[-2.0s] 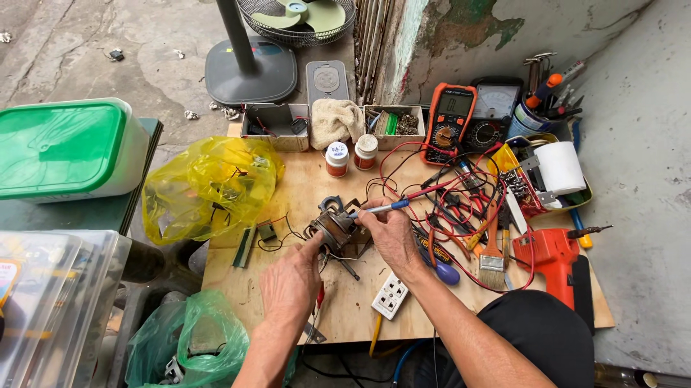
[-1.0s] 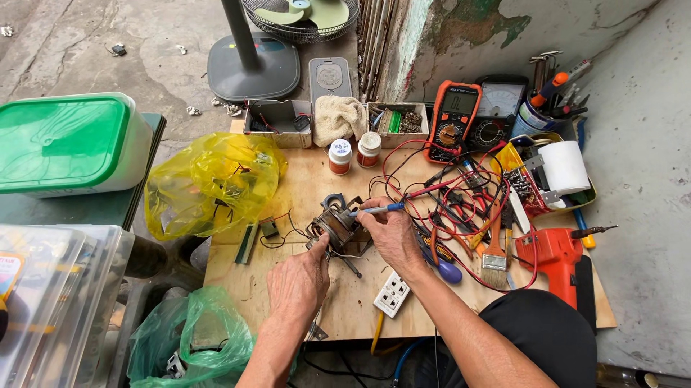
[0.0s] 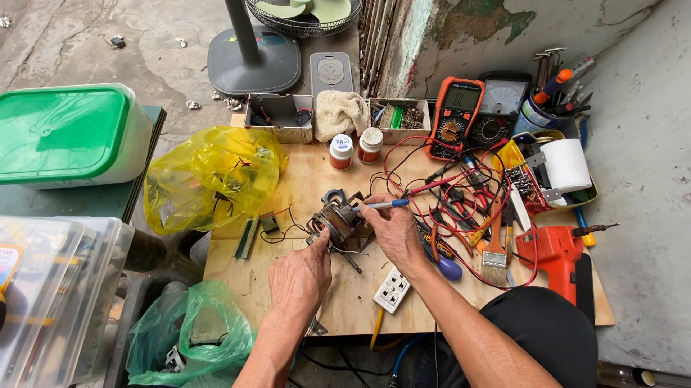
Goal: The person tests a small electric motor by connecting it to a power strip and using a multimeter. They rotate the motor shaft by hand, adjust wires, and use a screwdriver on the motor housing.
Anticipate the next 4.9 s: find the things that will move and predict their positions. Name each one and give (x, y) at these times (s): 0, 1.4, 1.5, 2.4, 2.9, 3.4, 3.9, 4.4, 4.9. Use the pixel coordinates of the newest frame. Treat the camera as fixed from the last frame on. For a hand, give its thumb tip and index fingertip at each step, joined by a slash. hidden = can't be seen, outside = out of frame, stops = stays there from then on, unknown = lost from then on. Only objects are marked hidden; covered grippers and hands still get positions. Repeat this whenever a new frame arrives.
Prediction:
blue and white marker pen: (383, 205) (385, 205) (385, 205) (388, 201) (386, 209) (368, 223) (362, 227) (370, 225) (478, 140)
left hand: (325, 254)/(328, 232) (325, 254)/(329, 236) (325, 253)/(329, 235) (330, 253)/(322, 215) (342, 234)/(335, 207) (307, 222)/(321, 222) (311, 220)/(325, 221) (323, 215)/(341, 216) (321, 213)/(314, 201)
right hand: (363, 208)/(363, 207) (365, 208)/(364, 203) (363, 208)/(364, 204) (365, 202)/(365, 203) (361, 212)/(360, 214) (349, 226)/(352, 220) (339, 231)/(343, 223) (341, 226)/(343, 220) (486, 144)/(476, 143)

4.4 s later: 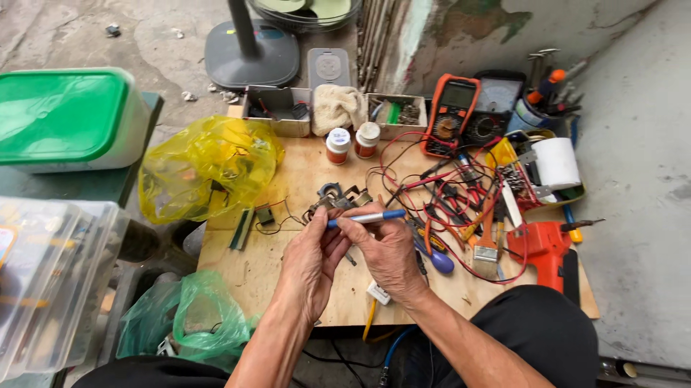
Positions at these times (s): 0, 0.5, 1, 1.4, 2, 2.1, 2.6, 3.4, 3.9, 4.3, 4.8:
small electric fan motor: (338, 203) (338, 203) (333, 219) (336, 219) (337, 215) (338, 213) (337, 217) (342, 210) (340, 212) (333, 217) (333, 217)
blue and white marker pen: (368, 218) (475, 137) (564, 101) hidden hidden hidden hidden hidden hidden hidden hidden
white power strip: (380, 290) (380, 290) (380, 290) (380, 290) (380, 290) (380, 290) (385, 281) (396, 273) (404, 267) (406, 268) (404, 280)
left hand: (321, 206)/(339, 209) (320, 204)/(313, 193) (334, 252)/(312, 220) (335, 257)/(315, 222) (311, 236)/(307, 213) (316, 237)/(314, 216) (313, 241)/(308, 217) (348, 236)/(322, 206) (348, 237)/(320, 207) (277, 229)/(288, 245) (309, 285)/(311, 282)
right hand: (340, 218)/(342, 211) (483, 141)/(473, 140) (571, 100)/(569, 101) (545, 104)/(548, 93) (476, 144)/(473, 135) (425, 208)/(421, 201) (394, 298)/(385, 273) (432, 268)/(430, 259) (384, 292)/(384, 286) (369, 296)/(368, 281) (311, 279)/(309, 284)

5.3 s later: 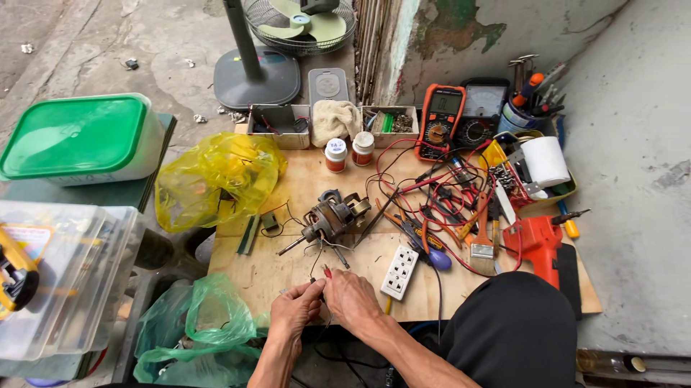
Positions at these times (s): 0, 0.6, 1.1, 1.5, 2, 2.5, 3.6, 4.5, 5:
small electric fan motor: (334, 217) (334, 217) (346, 211) (348, 214) (353, 224) (344, 215) (362, 203) (316, 248) (322, 252)
white power strip: (399, 272) (399, 272) (399, 272) (422, 261) (434, 275) (419, 288) stops
purple-handled screwdriver: (435, 257) (435, 257) (435, 257) (435, 257) (435, 257) (448, 252) (442, 266) (399, 275) (396, 239)
lead with red and black alligator clips: (322, 278) (374, 274) (412, 265) (421, 282) (431, 302) (442, 321) (442, 321) hidden hidden
left hand: (323, 278)/(319, 289) (372, 274)/(374, 272) (357, 232)/(334, 203) (341, 237)/(346, 187) (330, 222)/(365, 196) (334, 265)/(333, 259) (344, 195)/(360, 191) (298, 262)/(319, 286) (319, 265)/(342, 292)
right hand: (333, 277)/(335, 287) (378, 276)/(364, 278) (403, 263)/(400, 247) (388, 295)/(394, 277) (397, 290)/(407, 283) (415, 245)/(409, 239) (434, 240)/(430, 233) (384, 257)/(377, 251) (377, 243)/(380, 241)

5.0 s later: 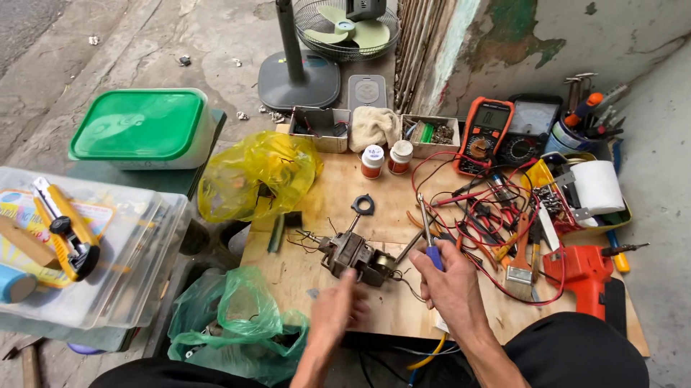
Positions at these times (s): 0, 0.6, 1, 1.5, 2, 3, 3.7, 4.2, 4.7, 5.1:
small electric fan motor: (354, 257) (344, 251) (335, 256) (359, 259) (360, 262) (348, 249) (341, 257) (365, 259) (371, 256) (369, 254)
purple-handled screwdriver: (433, 251) (366, 252) (343, 232) (328, 248) (333, 258) (334, 260) (350, 255) (375, 259) (382, 253) (378, 250)
left hand: (350, 269)/(370, 298) (276, 235)/(291, 232) (285, 219)/(293, 218) (278, 216)/(286, 218) (298, 224)/(307, 230) (215, 175)/(228, 163) (298, 284)/(304, 286) (332, 239)/(335, 237) (333, 225)/(338, 231) (338, 223)/(337, 229)
right hand: (413, 254)/(415, 252) (351, 259)/(367, 254) (327, 242)/(330, 243) (311, 245)/(312, 241) (315, 248)/(312, 243) (318, 268)/(317, 270) (349, 283)/(339, 234) (365, 287)/(382, 238) (362, 274)/(389, 238) (357, 270)/(385, 237)

